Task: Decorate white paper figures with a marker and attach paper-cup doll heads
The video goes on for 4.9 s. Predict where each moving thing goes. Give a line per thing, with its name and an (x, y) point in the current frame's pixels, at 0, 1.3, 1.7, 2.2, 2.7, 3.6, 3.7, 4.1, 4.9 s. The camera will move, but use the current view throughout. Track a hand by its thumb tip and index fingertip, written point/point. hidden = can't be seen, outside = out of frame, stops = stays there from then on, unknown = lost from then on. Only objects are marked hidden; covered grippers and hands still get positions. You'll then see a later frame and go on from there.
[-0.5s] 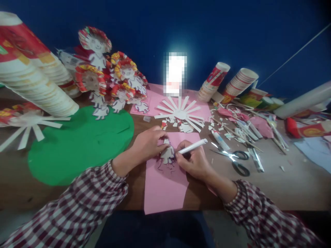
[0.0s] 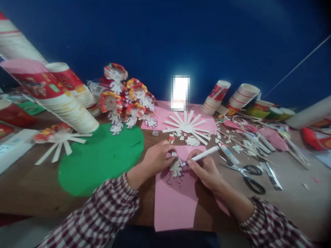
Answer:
white marker with purple tip: (202, 156) (206, 147) (206, 150) (201, 157) (199, 159) stops
left hand: (175, 156)/(176, 153) (172, 148)/(176, 147) (172, 147)/(175, 147) (174, 160)/(177, 157) stops
right hand: (186, 161)/(190, 162) (196, 146)/(198, 150) (192, 152)/(194, 155) (187, 164)/(188, 165) (185, 166)/(186, 167) stops

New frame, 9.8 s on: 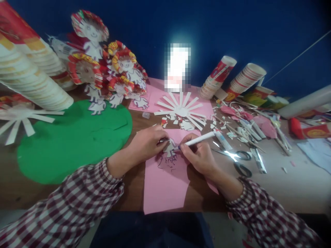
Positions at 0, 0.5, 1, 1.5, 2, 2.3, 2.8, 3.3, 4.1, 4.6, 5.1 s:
white marker with purple tip: (196, 141) (194, 144) (193, 144) (193, 144) (193, 143) (194, 142) (192, 144) (192, 144) (192, 145) (190, 146) (192, 143)
right hand: (180, 145)/(182, 147) (179, 150)/(181, 153) (178, 150)/(180, 153) (178, 151)/(179, 153) (178, 150)/(180, 153) (178, 149)/(180, 152) (177, 153)/(179, 154) (177, 152)/(178, 153) (176, 153)/(177, 154) (176, 154)/(176, 155) (177, 151)/(179, 153)

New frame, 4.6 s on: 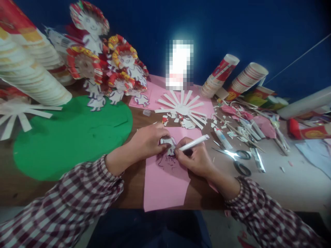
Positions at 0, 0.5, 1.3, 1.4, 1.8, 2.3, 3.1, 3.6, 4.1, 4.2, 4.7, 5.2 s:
white marker with purple tip: (191, 145) (193, 142) (194, 141) (193, 141) (194, 141) (193, 143) (192, 143) (199, 142) (192, 141) (191, 142) (189, 142) (188, 142)
right hand: (177, 152)/(177, 153) (178, 150)/(180, 151) (178, 148)/(182, 151) (178, 149)/(181, 151) (178, 148)/(180, 149) (176, 149)/(177, 150) (176, 149)/(177, 151) (181, 148)/(181, 146) (176, 146)/(176, 149) (176, 147)/(176, 150) (175, 147)/(176, 151) (173, 148)/(174, 152)

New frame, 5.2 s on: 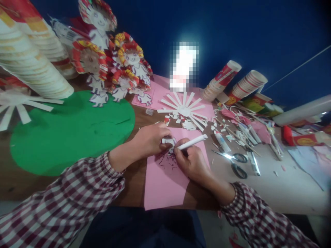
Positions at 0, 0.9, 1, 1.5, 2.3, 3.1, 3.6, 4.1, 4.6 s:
white marker with purple tip: (190, 143) (189, 143) (189, 143) (190, 143) (193, 141) (191, 142) (190, 142) (190, 142) (197, 138)
right hand: (176, 148)/(176, 152) (175, 150)/(176, 154) (175, 150)/(176, 153) (175, 149)/(176, 153) (177, 147)/(177, 150) (176, 148)/(177, 151) (176, 149)/(176, 151) (176, 150)/(176, 152) (183, 143)/(184, 146)

